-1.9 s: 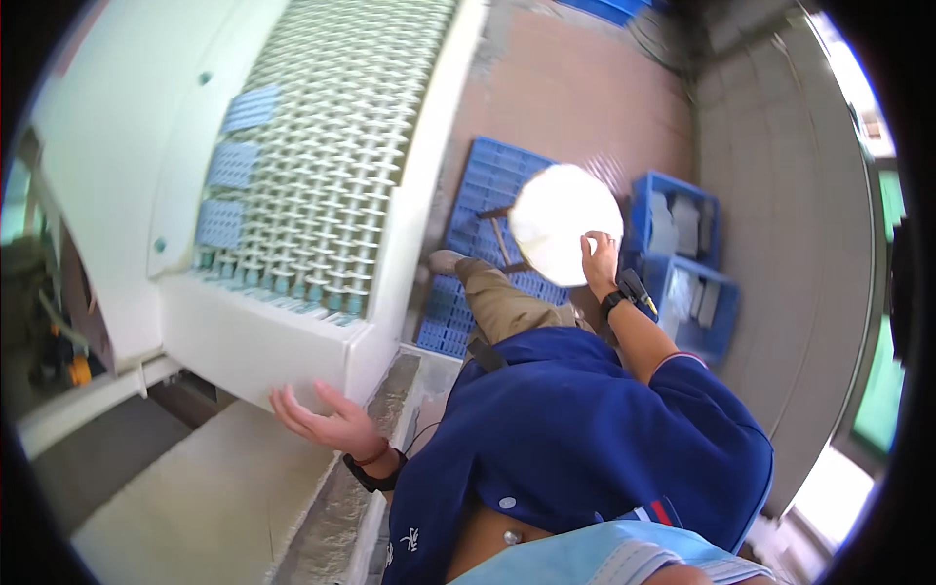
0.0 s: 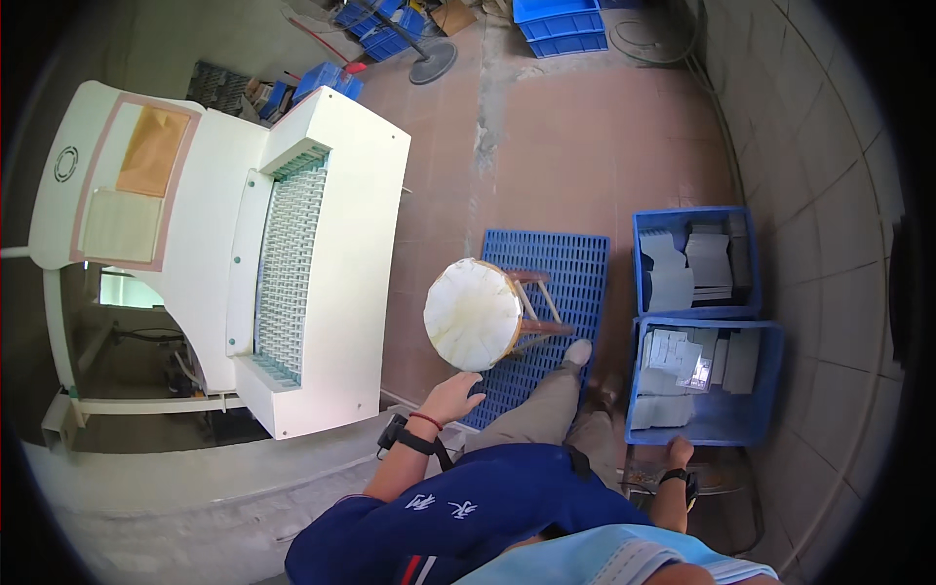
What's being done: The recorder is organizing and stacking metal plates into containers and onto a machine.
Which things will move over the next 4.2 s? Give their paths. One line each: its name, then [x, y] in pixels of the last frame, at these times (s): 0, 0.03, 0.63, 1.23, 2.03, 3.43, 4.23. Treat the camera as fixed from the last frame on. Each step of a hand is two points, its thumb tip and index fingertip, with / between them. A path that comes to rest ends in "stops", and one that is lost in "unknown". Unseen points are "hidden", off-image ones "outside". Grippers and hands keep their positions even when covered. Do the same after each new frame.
thick stack of printed pale blue plates: [671, 354] [671, 354] [671, 354] [671, 354] [611, 361] [613, 366] [617, 368]
left hand: [482, 396]/[478, 378] [486, 395]/[482, 377] [597, 381]/[602, 367] [596, 388]/[602, 375] [620, 353]/[627, 347] [623, 356]/[627, 353] [628, 354]/[631, 346]
right hand: [676, 438]/[670, 446] [673, 439]/[666, 447] [656, 391]/[658, 398] [644, 363]/[652, 359] [674, 360]/[699, 367] [666, 362]/[686, 360] [635, 360]/[656, 352]

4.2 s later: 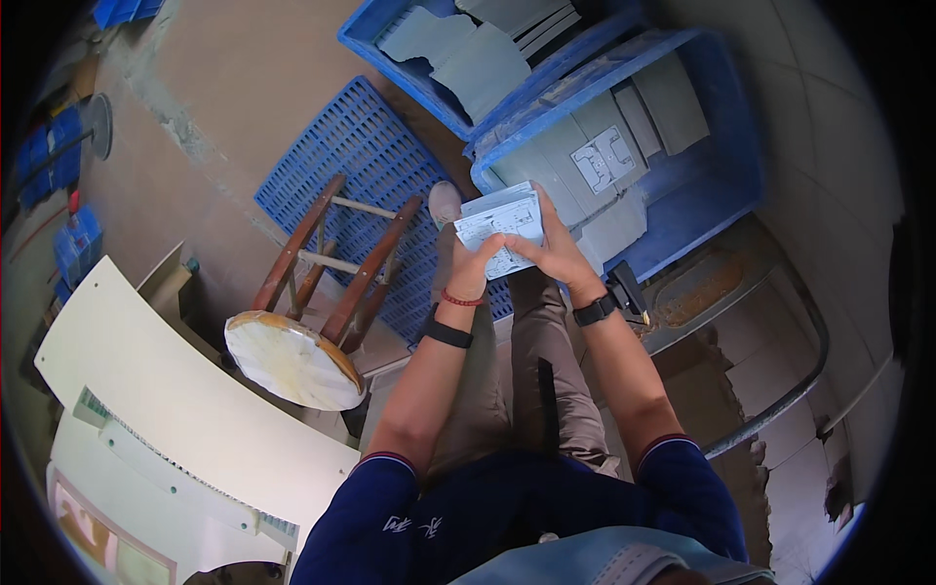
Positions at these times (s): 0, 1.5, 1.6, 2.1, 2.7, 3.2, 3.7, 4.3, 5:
stack of long plates with circle pattern: [671, 104] [671, 104] [671, 104] [687, 83] [673, 100] stops
right hand: [511, 236]/[533, 186] [625, 165]/[649, 154] [647, 146]/[671, 137] [674, 115]/[698, 112] [665, 167]/[686, 161] [612, 231]/[648, 182] [614, 230]/[648, 183] [618, 232]/[642, 194] [628, 224]/[648, 187]

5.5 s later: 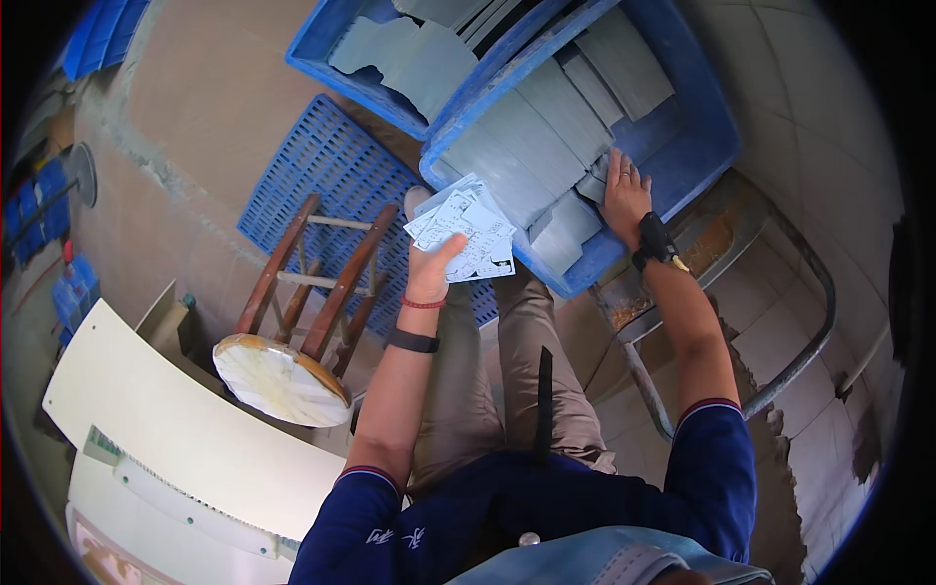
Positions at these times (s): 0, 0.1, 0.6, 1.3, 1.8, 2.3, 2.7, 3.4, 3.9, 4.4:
thick stack of printed pale blue plates: [462, 230] [462, 228] [471, 228] [471, 240] [475, 238] [479, 329] [378, 484] [310, 584] [319, 571] [320, 576]
left hand: [463, 238]/[454, 208] [463, 238]/[454, 209] [470, 236]/[460, 208] [422, 275]/[442, 209] [444, 269]/[442, 206] [452, 348]/[455, 291] [359, 533]/[345, 472] outside outside [338, 578]/[330, 583]
right hand: [609, 192]/[619, 152] [610, 192]/[621, 152] [634, 216]/[639, 172] [489, 269]/[485, 210] [486, 271]/[481, 194] [499, 351]/[477, 293] [392, 539]/[364, 472] outside [329, 574]/[298, 579] outside

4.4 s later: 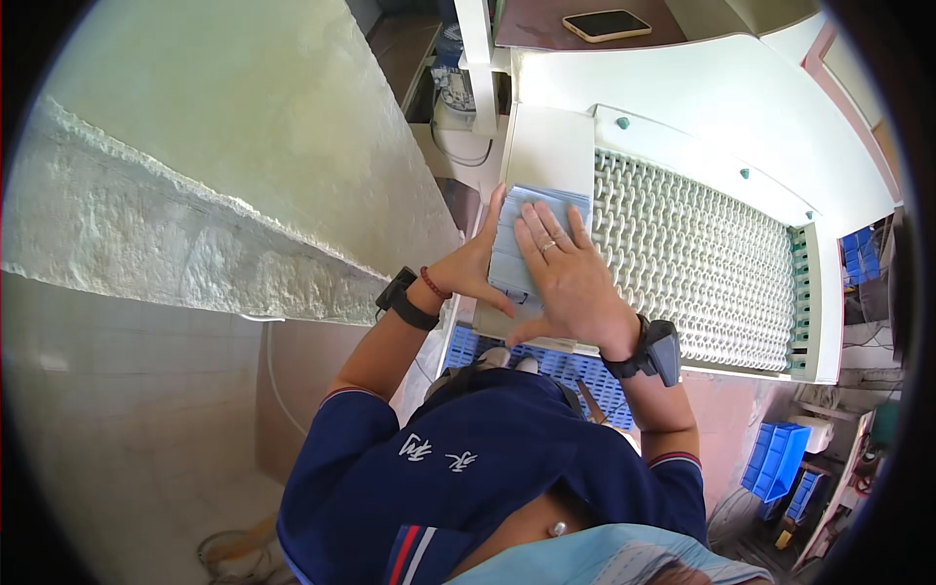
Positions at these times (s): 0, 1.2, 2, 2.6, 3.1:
thick stack of printed pale blue plates: [535, 243] [548, 116] [563, 121] stops
left hand: [511, 313]/[496, 185] [548, 82]/[525, 96] [436, 407]/[433, 400] [454, 408]/[453, 400] [433, 408]/[431, 389]
right hand: [518, 338]/[523, 219] [590, 485]/[585, 486] [580, 489]/[581, 486] [587, 495]/[588, 490] [604, 492]/[604, 486]

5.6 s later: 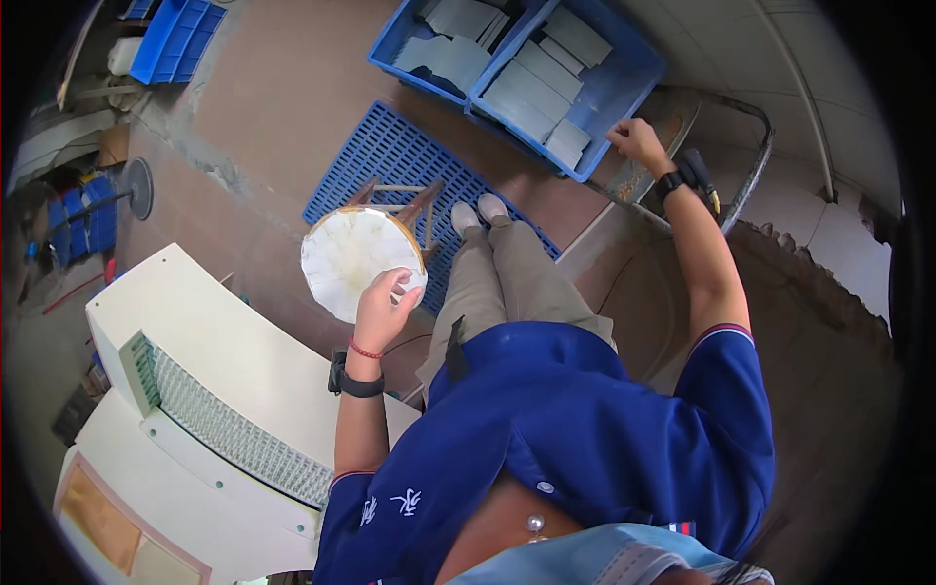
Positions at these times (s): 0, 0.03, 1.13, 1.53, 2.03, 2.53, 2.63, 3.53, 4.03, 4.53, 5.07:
small stack of printed pale blue plates: [573, 135] [573, 135] [564, 140] [565, 141] [566, 140] [570, 133] [572, 131] [541, 167] [373, 400] [325, 570] [328, 544]
left hand: [418, 293]/[408, 278] [420, 285]/[410, 270] [532, 208]/[521, 196] [537, 201]/[525, 191] [535, 199]/[524, 189] [539, 202]/[527, 194] [538, 202]/[527, 193] [508, 182]/[508, 166] [347, 438]/[338, 410] outside/[328, 583] [331, 558]/[343, 572]
right hand: [611, 128]/[618, 130] [606, 133]/[614, 135] [575, 148]/[574, 123] [574, 148]/[574, 125] [577, 150]/[575, 128] [583, 134]/[578, 119] [582, 132]/[578, 119] [564, 166]/[542, 154] [387, 378]/[369, 333] [431, 166]/[439, 173] [491, 163]/[498, 170]

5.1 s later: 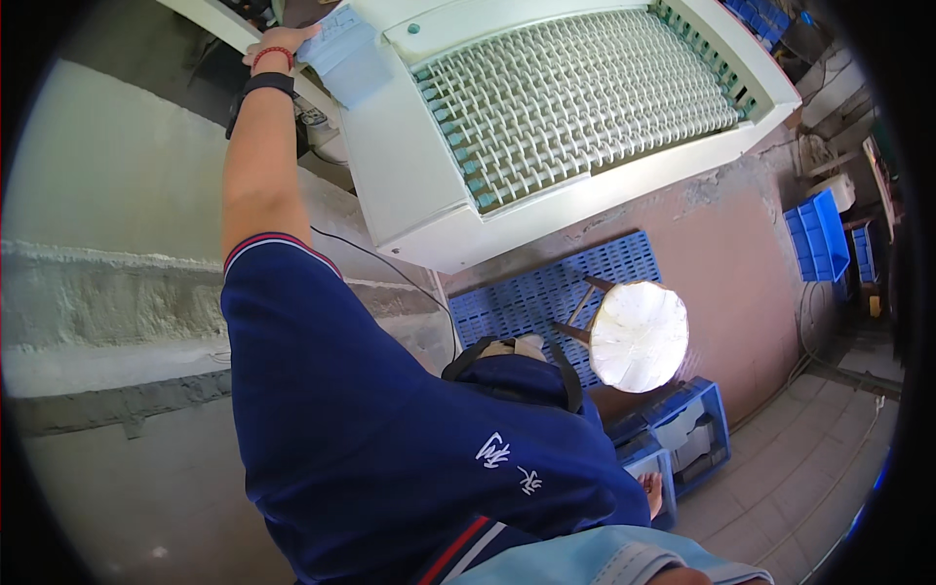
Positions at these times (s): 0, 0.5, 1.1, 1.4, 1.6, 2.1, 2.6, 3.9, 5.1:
small stack of printed pale blue plates: [333, 37] [429, 82] hidden hidden hidden hidden hidden hidden [315, 37]
stack of long plates with circle pattern: [644, 503] [644, 503] [644, 503] [644, 503] [647, 503] [651, 507] [651, 504] [671, 516] [347, 119]
left hand: [319, 34]/[277, 35] [482, 87]/[457, 39] [631, 468]/[647, 459] [634, 464]/[647, 456] [638, 458]/[650, 452] [636, 462]/[646, 452] [628, 464]/[636, 454] [659, 489]/[671, 466] [311, 113]/[330, 108]
right hand: [661, 476]/[652, 475] [646, 501]/[640, 504] [625, 511]/[619, 514] [628, 509]/[628, 518] [631, 502]/[636, 514] [634, 505]/[642, 515] [634, 502]/[644, 513] [663, 523]/[661, 509] [678, 462]/[670, 465]

